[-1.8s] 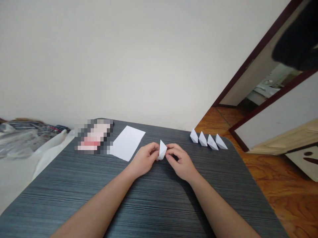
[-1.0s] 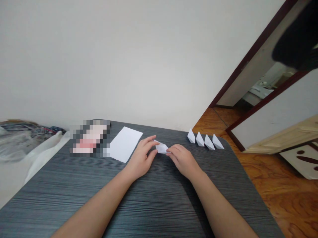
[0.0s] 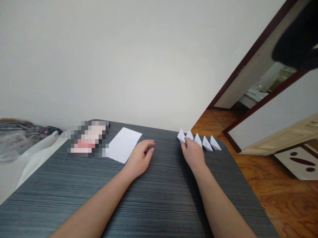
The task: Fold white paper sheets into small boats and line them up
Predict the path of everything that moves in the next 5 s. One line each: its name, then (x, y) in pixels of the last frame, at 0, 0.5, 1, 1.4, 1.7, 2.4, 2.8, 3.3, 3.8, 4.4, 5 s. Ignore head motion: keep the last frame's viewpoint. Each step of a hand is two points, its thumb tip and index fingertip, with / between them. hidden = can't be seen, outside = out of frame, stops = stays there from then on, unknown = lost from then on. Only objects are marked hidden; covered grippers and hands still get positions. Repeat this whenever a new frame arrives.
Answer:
white paper sheet: (123, 144) (123, 143) (124, 143) (120, 141) (124, 137) (161, 150) (163, 158) (161, 156) (165, 151) (161, 151) (164, 157)
left hand: (153, 149)/(156, 145) (141, 144)/(139, 137) (137, 146)/(134, 147) (131, 142)/(128, 145) (131, 138)/(128, 140) (153, 147)/(152, 145) (150, 150)/(156, 149) (154, 150)/(156, 146) (156, 149)/(157, 151) (154, 146)/(154, 150) (156, 150)/(157, 154)
right hand: (182, 142)/(183, 142) (165, 159)/(163, 158) (164, 166)/(160, 153) (163, 166)/(160, 152) (163, 165)/(160, 152) (170, 151)/(170, 152) (174, 152)/(171, 151) (177, 147)/(172, 140) (173, 149)/(171, 147) (168, 154)/(169, 152) (169, 153)/(166, 153)

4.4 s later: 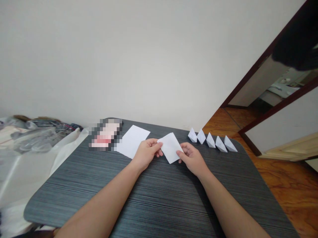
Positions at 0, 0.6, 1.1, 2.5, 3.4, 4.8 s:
white paper sheet: (170, 147) (173, 154) (174, 160) (170, 157) (165, 151) (173, 156)
left hand: (163, 143)/(164, 147) (166, 147)/(166, 150) (167, 150)/(168, 153) (163, 145)/(160, 156) (157, 141)/(158, 148) (168, 153)/(169, 155)
right hand: (178, 152)/(178, 149) (178, 151)/(175, 150) (180, 149)/(176, 149) (178, 151)/(176, 158) (172, 156)/(170, 163) (182, 147)/(179, 155)

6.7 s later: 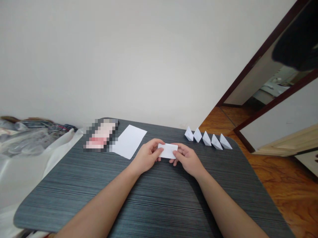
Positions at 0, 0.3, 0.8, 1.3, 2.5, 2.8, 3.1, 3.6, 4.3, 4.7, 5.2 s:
white paper sheet: (168, 151) (168, 151) (165, 155) stops
left hand: (163, 149)/(165, 145) (164, 149)/(164, 140) (164, 149)/(166, 154) (166, 152)/(167, 155) (162, 147)/(162, 153) (161, 145)/(160, 152) (161, 146)/(161, 153) (162, 146)/(164, 150) (165, 150)/(167, 154) (169, 155)/(168, 156) (165, 150)/(165, 156)
right hand: (173, 152)/(170, 145) (173, 152)/(171, 145) (170, 156)/(168, 150) (173, 153)/(172, 159) (175, 151)/(175, 157) (176, 150)/(176, 157) (175, 150)/(174, 157) (175, 151)/(170, 152) (172, 155)/(173, 154) (172, 154)/(174, 154) (174, 153)/(171, 157)

